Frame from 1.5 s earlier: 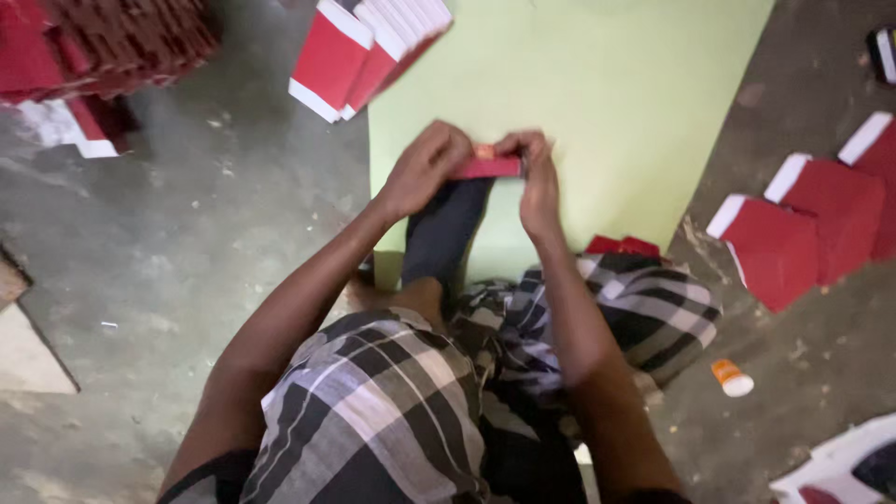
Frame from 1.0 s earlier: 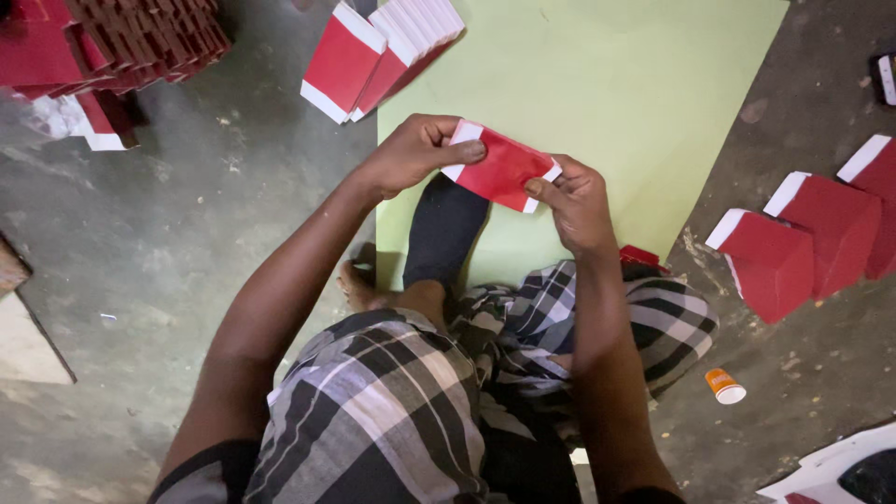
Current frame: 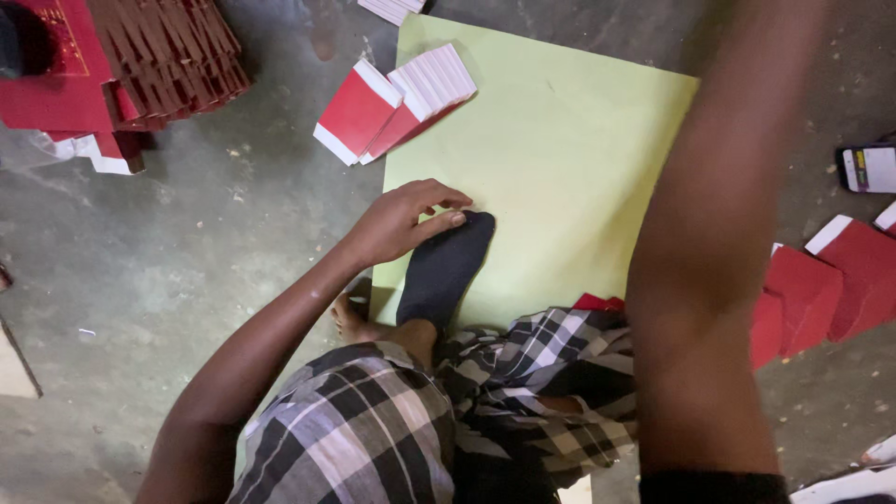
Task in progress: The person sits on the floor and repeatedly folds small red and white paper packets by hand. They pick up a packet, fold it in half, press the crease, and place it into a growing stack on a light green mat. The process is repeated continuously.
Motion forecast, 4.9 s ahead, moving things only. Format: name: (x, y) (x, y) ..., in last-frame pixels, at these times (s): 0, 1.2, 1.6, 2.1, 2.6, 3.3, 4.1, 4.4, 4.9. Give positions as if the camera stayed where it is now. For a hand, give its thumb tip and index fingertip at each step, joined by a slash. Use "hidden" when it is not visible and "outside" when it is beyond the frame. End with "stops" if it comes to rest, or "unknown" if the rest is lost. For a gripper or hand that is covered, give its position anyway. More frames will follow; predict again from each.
stack of red and white paper packets: (395, 102) (404, 91) (407, 91) (410, 89) (416, 97) (504, 163) (538, 207) (546, 229) (584, 236)
left hand: (459, 217)/(464, 200) (399, 102)/(361, 38) (409, 105)/(376, 43) (417, 97)/(403, 35) (428, 100)/(402, 43) (464, 159)/(474, 142) (511, 208)/(514, 186) (520, 234)/(532, 223) (523, 234)/(534, 220)

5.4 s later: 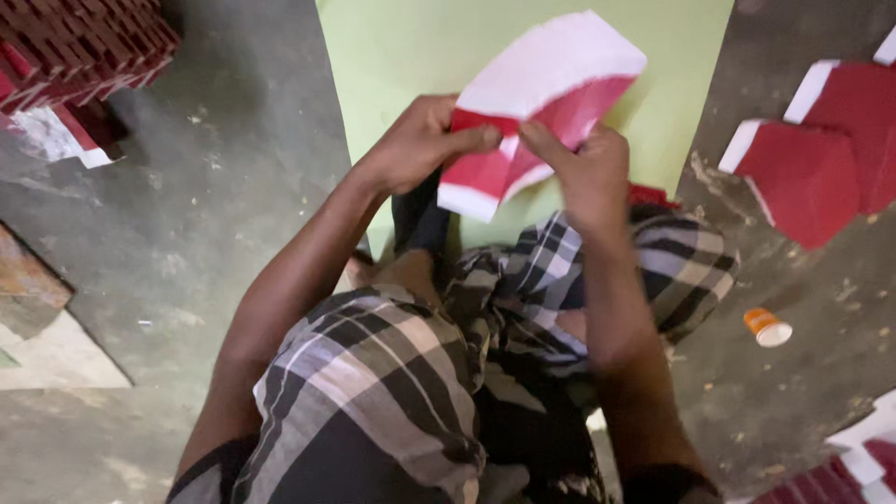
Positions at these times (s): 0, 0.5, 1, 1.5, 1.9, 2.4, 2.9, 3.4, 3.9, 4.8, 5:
stack of red and white paper packets: (539, 112) (549, 104) (514, 97) (503, 112) (489, 134) (496, 116) (492, 112) (496, 115) (498, 112) stops
left hand: (502, 139)/(513, 124) (508, 126)/(516, 105) (485, 86)/(488, 68) (467, 140)/(476, 102) (477, 171)/(487, 112) (481, 165)/(484, 105) (480, 160)/(484, 100) (481, 163)/(484, 104) (486, 169)/(489, 102) (485, 169)/(483, 99) (486, 166)/(478, 97)
right hand: (532, 121)/(541, 120) (534, 115)/(541, 110) (554, 144)/(546, 117) (575, 114)/(564, 108) (560, 83)/(546, 85) (551, 93)/(552, 77) (540, 98)/(549, 82) (540, 95)/(548, 85) (540, 95)/(551, 82) (534, 95)/(542, 78) (531, 94)/(540, 70)

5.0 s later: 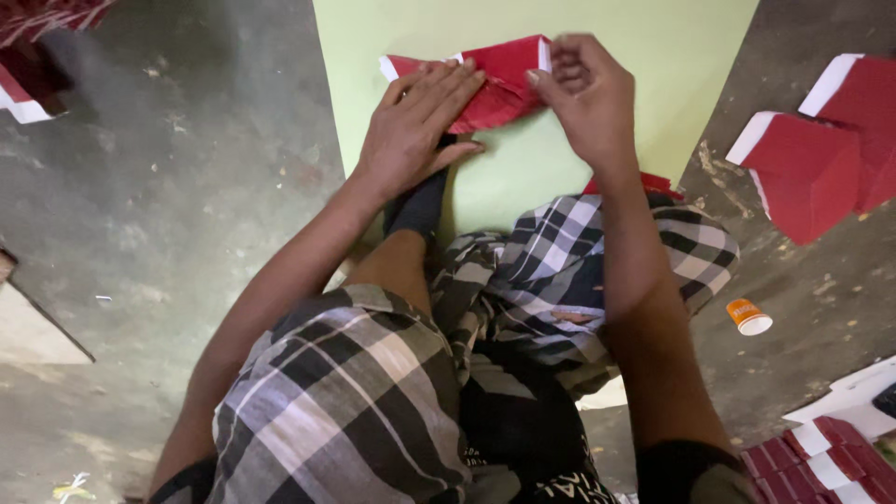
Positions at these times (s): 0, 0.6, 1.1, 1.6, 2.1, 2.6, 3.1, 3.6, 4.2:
left hand: (482, 150)/(477, 73) (477, 148)/(478, 75) (475, 148)/(471, 77) (475, 149)/(468, 74) (473, 150)/(468, 73) (468, 145)/(465, 71) (471, 149)/(464, 74) (469, 148)/(464, 86) (461, 140)/(460, 72)
right hand: (534, 72)/(546, 45) (529, 71)/(544, 52) (523, 74)/(532, 47) (522, 64)/(533, 39) (519, 68)/(530, 41) (518, 63)/(531, 43) (519, 57)/(520, 41) (500, 77)/(511, 36) (513, 60)/(524, 43)

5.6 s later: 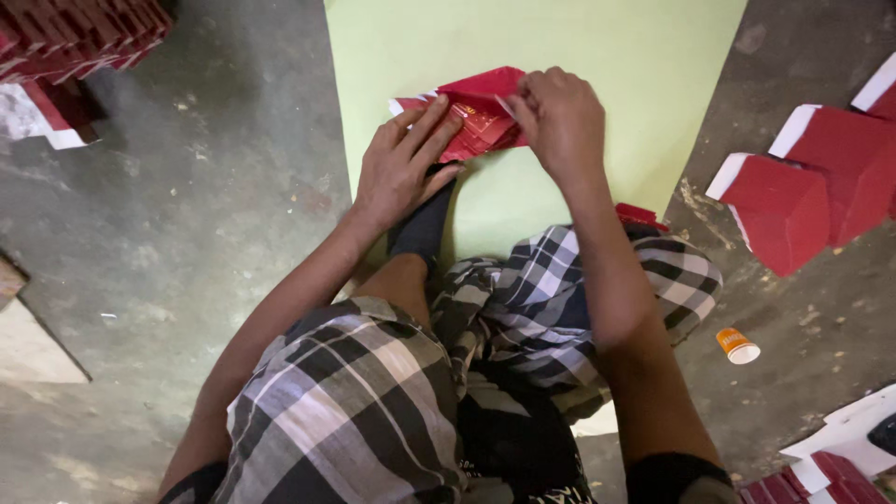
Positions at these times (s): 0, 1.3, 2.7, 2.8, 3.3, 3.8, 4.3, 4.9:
stack of red and white paper packets: (477, 115) (468, 113) (461, 108) (459, 106) (455, 106) (452, 106) stops
left hand: (459, 173)/(457, 118) (460, 171)/(452, 115) (456, 167)/(445, 114) (453, 166)/(441, 111) (426, 145)/(439, 110) (426, 145)/(435, 107) stops
right hand: (497, 103)/(510, 86) (487, 101)/(498, 75) (487, 95)/(499, 73) (473, 100)/(483, 77) (475, 99)/(488, 78) (470, 97)/(480, 67) (475, 100)/(485, 72) (461, 100)/(472, 76)

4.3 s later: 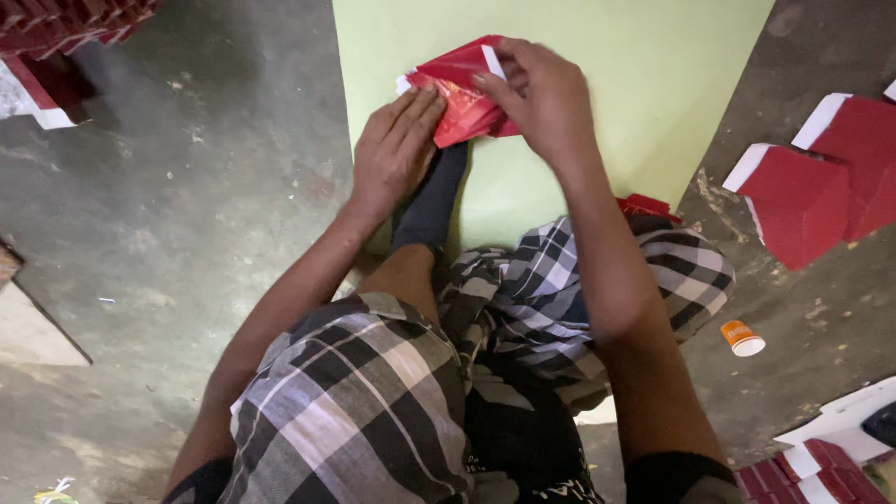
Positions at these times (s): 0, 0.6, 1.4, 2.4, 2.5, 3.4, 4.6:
stack of red and white paper packets: (461, 91) (457, 85) (458, 83) (454, 80) (451, 78) (459, 87) (499, 90)
left hand: (433, 131)/(440, 93) (435, 131)/(437, 92) (441, 129)/(429, 91) (434, 115)/(421, 70) (439, 114)/(427, 63) (444, 110)/(436, 78) (485, 103)/(456, 40)
right hand: (486, 83)/(497, 53) (471, 83)/(484, 58) (474, 81)/(487, 58) (461, 83)/(476, 53) (462, 75)/(469, 47) (468, 66)/(475, 45) (533, 110)/(577, 81)

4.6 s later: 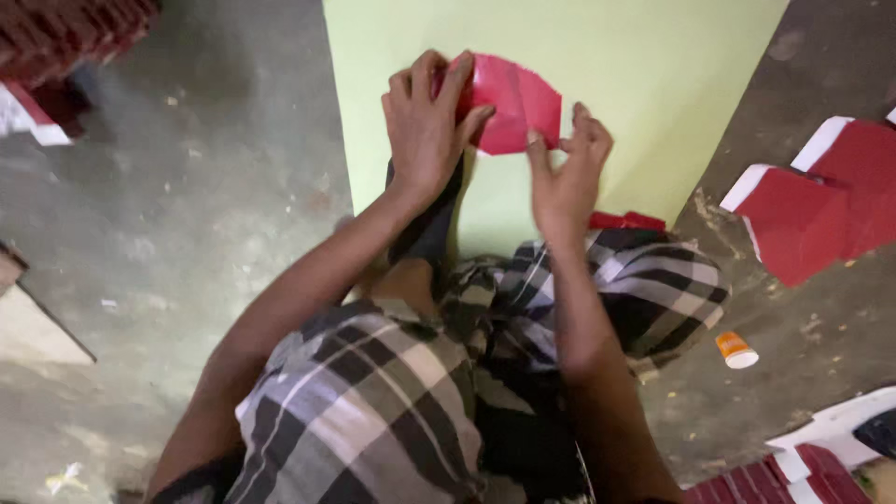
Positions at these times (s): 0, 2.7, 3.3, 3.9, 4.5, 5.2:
stack of red and white paper packets: (510, 105) (480, 95) stops
stack of red and white paper packets: hidden outside outside (550, 108) (530, 101) (466, 29)
left hand: (493, 113)/(467, 53) (438, 186)/(464, 159) (425, 114)/(419, 67) (516, 139)/(529, 115) (513, 139)/(525, 107) (421, 62)/(424, 30)

